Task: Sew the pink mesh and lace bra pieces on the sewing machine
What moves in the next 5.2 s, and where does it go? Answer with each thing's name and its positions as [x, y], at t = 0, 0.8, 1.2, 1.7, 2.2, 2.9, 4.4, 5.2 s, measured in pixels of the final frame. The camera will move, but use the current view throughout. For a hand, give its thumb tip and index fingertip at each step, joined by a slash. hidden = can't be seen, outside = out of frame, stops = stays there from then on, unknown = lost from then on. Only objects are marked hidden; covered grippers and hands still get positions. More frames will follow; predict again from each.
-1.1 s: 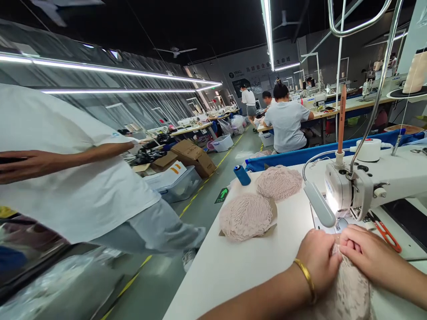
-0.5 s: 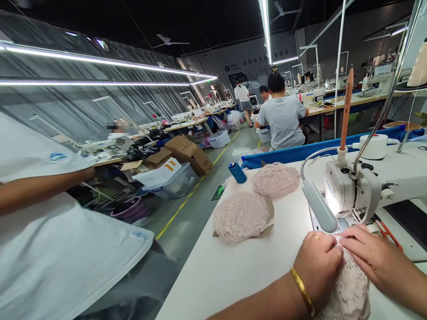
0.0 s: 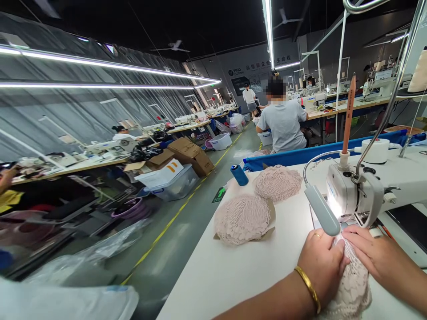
pink lace bra piece: [352, 281] [352, 275] [352, 274] [347, 260] [344, 239] [345, 245] [344, 233] [344, 236]
left hand: [345, 260]/[342, 249] [345, 258]/[343, 250] [344, 256]/[344, 249] [344, 290]/[342, 271] [336, 249]/[338, 247] [353, 266]/[342, 271] [338, 247]/[339, 250] [343, 264]/[341, 268]
right hand: [355, 243]/[343, 240] [354, 239]/[342, 237] [353, 240]/[341, 237] [361, 286]/[353, 277] [357, 237]/[348, 238] [357, 252]/[361, 267] [353, 240]/[349, 248] [354, 262]/[352, 268]

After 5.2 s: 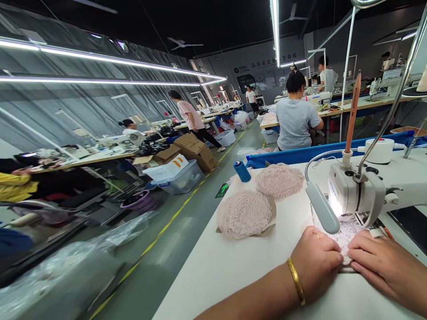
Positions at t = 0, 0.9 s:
left hand: [341, 263]/[339, 267] [336, 250]/[338, 253]
right hand: [353, 261]/[350, 267] [358, 250]/[347, 250]

